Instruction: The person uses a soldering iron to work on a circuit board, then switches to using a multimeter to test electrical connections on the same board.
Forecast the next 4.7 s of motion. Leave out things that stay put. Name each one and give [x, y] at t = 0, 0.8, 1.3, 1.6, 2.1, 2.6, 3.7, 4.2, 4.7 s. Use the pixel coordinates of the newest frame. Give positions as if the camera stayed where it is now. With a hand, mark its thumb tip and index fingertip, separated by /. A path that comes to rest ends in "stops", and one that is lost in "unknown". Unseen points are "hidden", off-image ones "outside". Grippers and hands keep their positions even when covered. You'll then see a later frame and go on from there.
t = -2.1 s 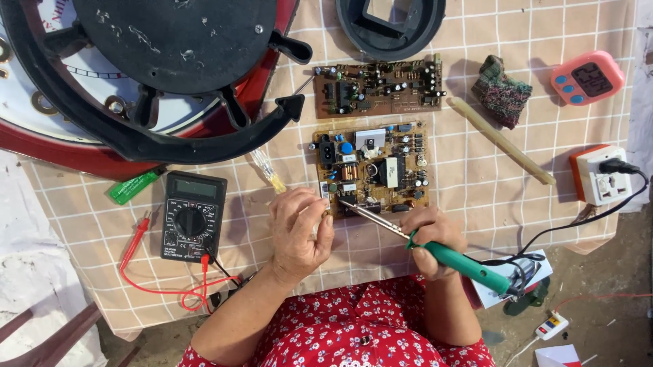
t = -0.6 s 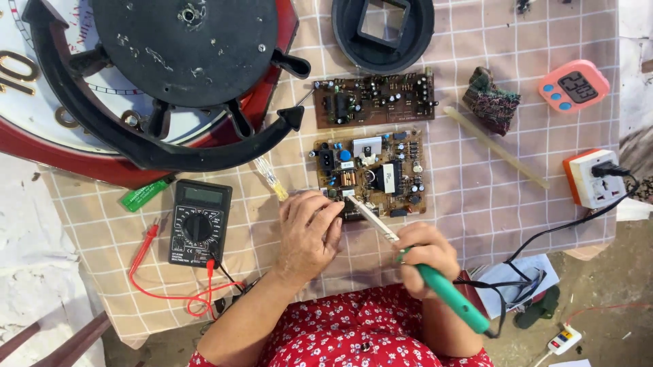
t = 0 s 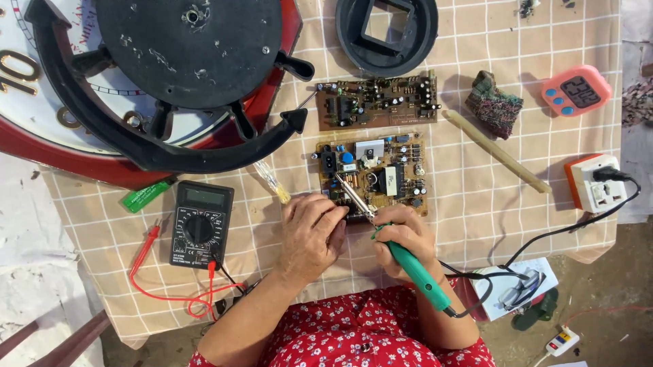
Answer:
green-handled soldering iron: [390, 243] [436, 226] [441, 218] [450, 217] [473, 228] [465, 231] [470, 227] [518, 182] [506, 168]
right hand: [378, 242]/[376, 239] [428, 231]/[428, 225] [435, 220]/[432, 216] [446, 219]/[443, 216] [476, 227]/[472, 226] [462, 229]/[462, 227] [472, 223]/[467, 223] [532, 197]/[527, 181] [523, 208]/[503, 177]

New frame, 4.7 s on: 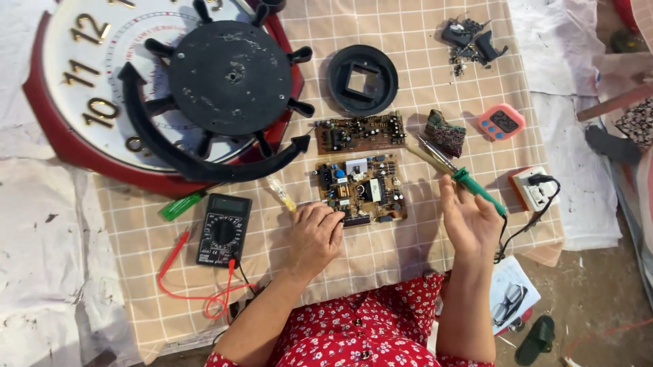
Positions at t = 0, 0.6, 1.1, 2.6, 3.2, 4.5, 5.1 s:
yellow-brown square circuit board: [360, 191] [362, 196] [359, 206] [360, 207] [361, 206] [357, 207] [362, 204]
red multimeter probe: [175, 251] [175, 251] [175, 251] [175, 251] hidden [259, 300] [344, 252]
left hand: [341, 221]/[342, 213] [342, 223]/[330, 200] [346, 248]/[340, 226] [225, 235]/[219, 228] [185, 239]/[179, 229] [261, 307]/[254, 299] [375, 261]/[375, 259]
right hand: [475, 198]/[459, 179] [404, 217]/[420, 184] [406, 219]/[399, 209] [407, 220]/[397, 211] [409, 217]/[399, 210] [405, 215]/[394, 212] [404, 287]/[383, 278]

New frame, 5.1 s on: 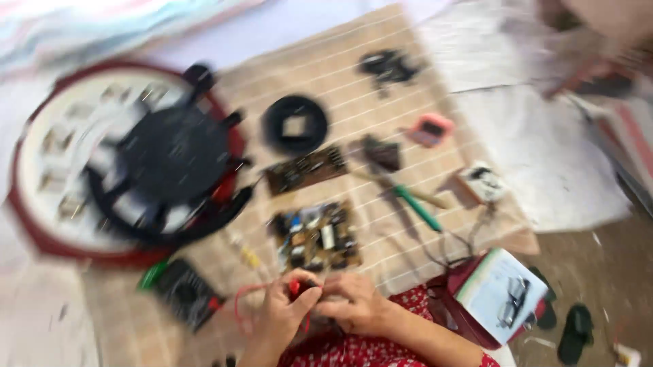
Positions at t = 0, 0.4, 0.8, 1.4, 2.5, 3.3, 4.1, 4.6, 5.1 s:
red multimeter probe: [295, 288] [303, 274] [215, 269] [259, 260] [265, 245] [256, 239] stops
black multimeter probe: hidden [357, 277] [421, 232] [386, 222] [371, 221] [377, 212] [378, 215] [371, 214] [367, 214]
left hand: [318, 292]/[319, 290] [316, 278]/[330, 266] [233, 269]/[204, 241] [267, 280]/[273, 254] [262, 241]/[261, 244] [257, 237]/[253, 233] stops
right hand: [335, 313]/[316, 308] [360, 284]/[355, 284] [409, 228]/[405, 223] [379, 221]/[371, 219] [379, 219]/[377, 224] [381, 207]/[375, 215] [385, 207]/[379, 211] [376, 210]/[373, 212] [376, 209]/[372, 210]

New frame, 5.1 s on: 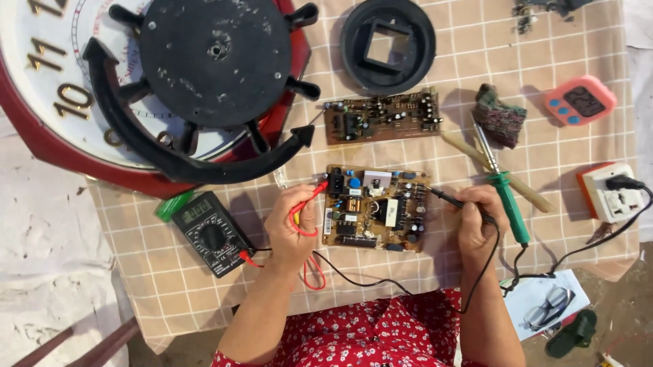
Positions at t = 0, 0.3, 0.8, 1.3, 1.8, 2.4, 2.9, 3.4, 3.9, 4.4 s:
red multimeter probe: [309, 198] [308, 196] [310, 200] [314, 200] [314, 201] [309, 211] [308, 210] [315, 210] stops
left hand: [312, 199]/[314, 196] [309, 198]/[312, 195] [310, 201]/[313, 200] [313, 203]/[314, 201] [314, 202]/[314, 202] [308, 211]/[308, 212] [311, 209]/[310, 210] stops
right hand: [474, 201]/[464, 199] [473, 200]/[463, 198] [473, 200]/[464, 199] [474, 200]/[465, 200] [475, 200]/[466, 199] [486, 204]/[477, 202] [475, 199]/[468, 198] [471, 202]/[463, 200] stops

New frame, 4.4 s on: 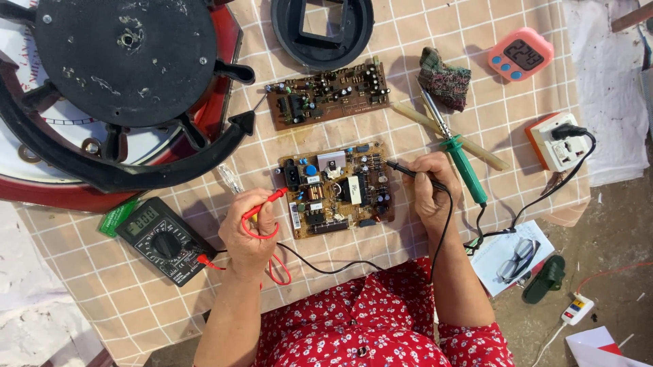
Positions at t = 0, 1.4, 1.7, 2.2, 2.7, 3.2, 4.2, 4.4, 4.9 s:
left hand: [268, 201]/[266, 201] [268, 199]/[265, 199] [268, 199]/[265, 199] [267, 199]/[264, 199] [268, 199]/[265, 199] [267, 199]/[266, 199] [275, 198]/[272, 199] [278, 203]/[275, 204] [283, 201]/[279, 202]

